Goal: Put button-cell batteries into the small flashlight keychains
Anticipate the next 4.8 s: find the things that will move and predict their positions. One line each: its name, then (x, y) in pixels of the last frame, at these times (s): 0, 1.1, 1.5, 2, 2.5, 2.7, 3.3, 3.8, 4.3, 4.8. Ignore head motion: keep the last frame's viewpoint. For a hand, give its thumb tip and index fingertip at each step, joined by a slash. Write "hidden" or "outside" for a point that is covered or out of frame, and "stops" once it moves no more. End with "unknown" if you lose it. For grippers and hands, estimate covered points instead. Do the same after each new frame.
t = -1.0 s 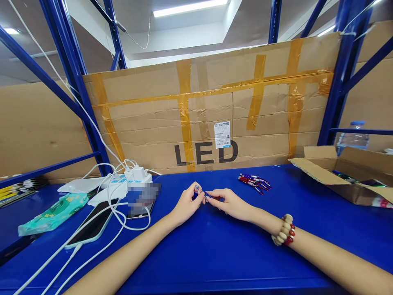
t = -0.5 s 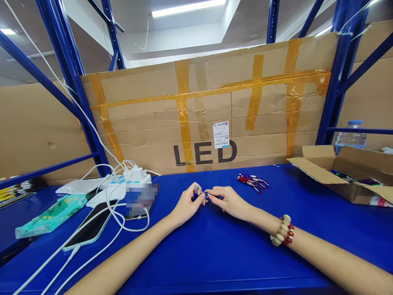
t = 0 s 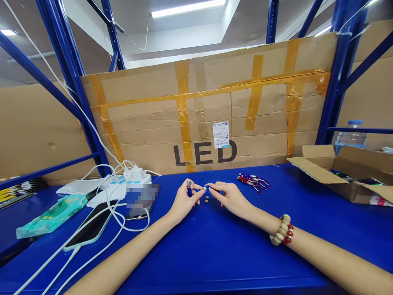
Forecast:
blue flashlight keychain: (190, 188) (193, 191) (194, 192) (192, 190) (194, 193) (195, 193) (198, 196) (200, 204) (200, 206) (203, 190)
left hand: (206, 189)/(194, 190) (210, 195)/(196, 193) (209, 197)/(199, 194) (206, 190)/(198, 191) (208, 197)/(198, 194) (212, 201)/(201, 195) (204, 194)/(203, 196) (198, 198)/(200, 202) (192, 202)/(204, 200) (194, 185)/(196, 181)
right hand: (209, 189)/(202, 190) (206, 191)/(204, 199) (206, 191)/(204, 199) (209, 188)/(203, 191) (206, 192)/(200, 195) (209, 188)/(202, 189) (216, 190)/(212, 188) (211, 198)/(206, 197) (203, 208)/(202, 207) (206, 199)/(204, 198)

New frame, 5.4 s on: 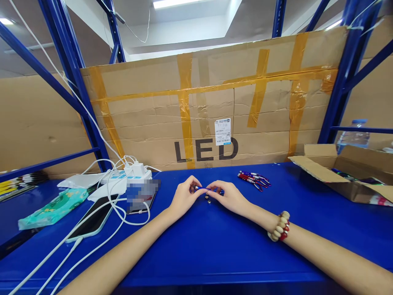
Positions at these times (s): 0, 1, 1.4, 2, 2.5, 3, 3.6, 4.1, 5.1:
silver button-cell battery: hidden (208, 193) (208, 193) hidden hidden hidden (210, 188) (207, 185) hidden
left hand: (206, 189)/(201, 189) (201, 185)/(201, 183) (205, 191)/(205, 189) (207, 194)/(207, 194) (208, 195)/(207, 194) stops
right hand: (207, 191)/(205, 191) (210, 201)/(212, 201) (211, 203)/(214, 203) (211, 204)/(212, 196) (212, 201)/(216, 200) (214, 199)/(213, 198) (212, 186)/(211, 186) (210, 183)/(207, 185) (208, 190)/(209, 191)

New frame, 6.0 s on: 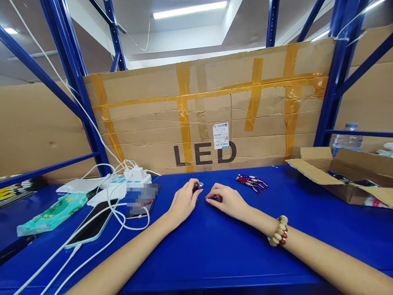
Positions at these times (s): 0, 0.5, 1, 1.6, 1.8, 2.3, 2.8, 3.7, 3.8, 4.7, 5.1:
silver button-cell battery: (206, 197) (205, 190) hidden hidden hidden hidden hidden hidden hidden hidden hidden
silver button-cell battery: (207, 199) (207, 199) (207, 199) (207, 199) (208, 199) (207, 187) (205, 189) hidden hidden hidden hidden
left hand: (200, 189)/(200, 186) (201, 193)/(205, 189) (201, 193)/(205, 190) (200, 192)/(201, 189) (200, 192)/(201, 189) (199, 193)/(202, 190) (202, 196)/(204, 193) (200, 190)/(201, 191) stops
right hand: (208, 199)/(207, 201) (208, 191)/(205, 191) (208, 194)/(206, 191) (210, 200)/(206, 199) (210, 201)/(209, 203) (210, 189)/(207, 189) (210, 191)/(206, 190) (209, 194)/(207, 190) (209, 194)/(206, 190) (207, 200)/(204, 200) (207, 199)/(205, 196)

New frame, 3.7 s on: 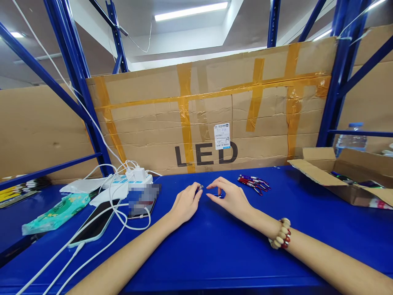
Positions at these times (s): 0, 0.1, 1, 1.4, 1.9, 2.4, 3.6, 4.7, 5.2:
blue flashlight keychain: (199, 188) (196, 188) (194, 193) (194, 192) (194, 192) (202, 194) (204, 197) (199, 195) (201, 199)
flashlight end cap with clasp: hidden hidden hidden (215, 196) (215, 197) (209, 190) (209, 196) (207, 193) (210, 198)
left hand: (201, 190)/(202, 192) (197, 187)/(198, 193) (204, 196)/(198, 194) (206, 195)/(200, 193) (208, 195)/(200, 193) (203, 188)/(203, 200) (206, 199)/(211, 200) (206, 194)/(208, 194) (209, 199)/(208, 200)
right hand: (210, 194)/(208, 191) (210, 195)/(207, 191) (208, 201)/(206, 200) (208, 199)/(207, 196) (208, 199)/(208, 199) (211, 192)/(211, 191) (209, 198)/(211, 200) (208, 192)/(210, 192) (209, 195)/(211, 196)

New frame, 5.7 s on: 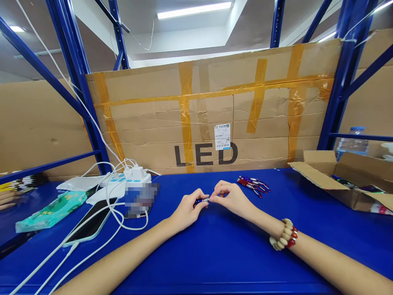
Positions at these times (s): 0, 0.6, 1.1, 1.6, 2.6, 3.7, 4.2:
blue flashlight keychain: (201, 201) (198, 193) (196, 187) (196, 189) (196, 193) (202, 192) (202, 198)
left hand: (207, 201)/(207, 202) (203, 192)/(205, 191) (198, 186)/(199, 194) unknown
right hand: (209, 197)/(212, 200) (215, 193)/(212, 191) (216, 202)/(215, 203) (211, 201)/(209, 201) (207, 204)/(207, 206) (209, 190)/(205, 191) (206, 199)/(200, 190)

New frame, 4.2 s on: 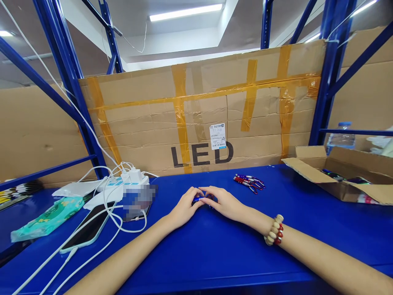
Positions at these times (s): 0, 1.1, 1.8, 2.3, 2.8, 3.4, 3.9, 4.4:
bunch of red and blue flashlight keychains: (249, 183) (245, 180) (174, 194) (183, 194) (184, 192) (178, 193) (175, 192) (175, 192)
blue flashlight keychain: hidden hidden hidden hidden (202, 198) (206, 194) (212, 195) (211, 191)
left hand: (204, 200)/(204, 198) (202, 203)/(203, 197) (190, 188)/(192, 184) (186, 183)/(189, 180) (189, 192)/(188, 185) (194, 191)/(196, 189) (203, 198)/(204, 197) (195, 185)/(202, 189)
right hand: (202, 199)/(197, 189) (234, 181)/(236, 173) (177, 198)/(173, 196) (186, 203)/(189, 200) (206, 197)/(199, 198) (206, 195)/(200, 194) (204, 196)/(203, 198) (205, 193)/(204, 192)

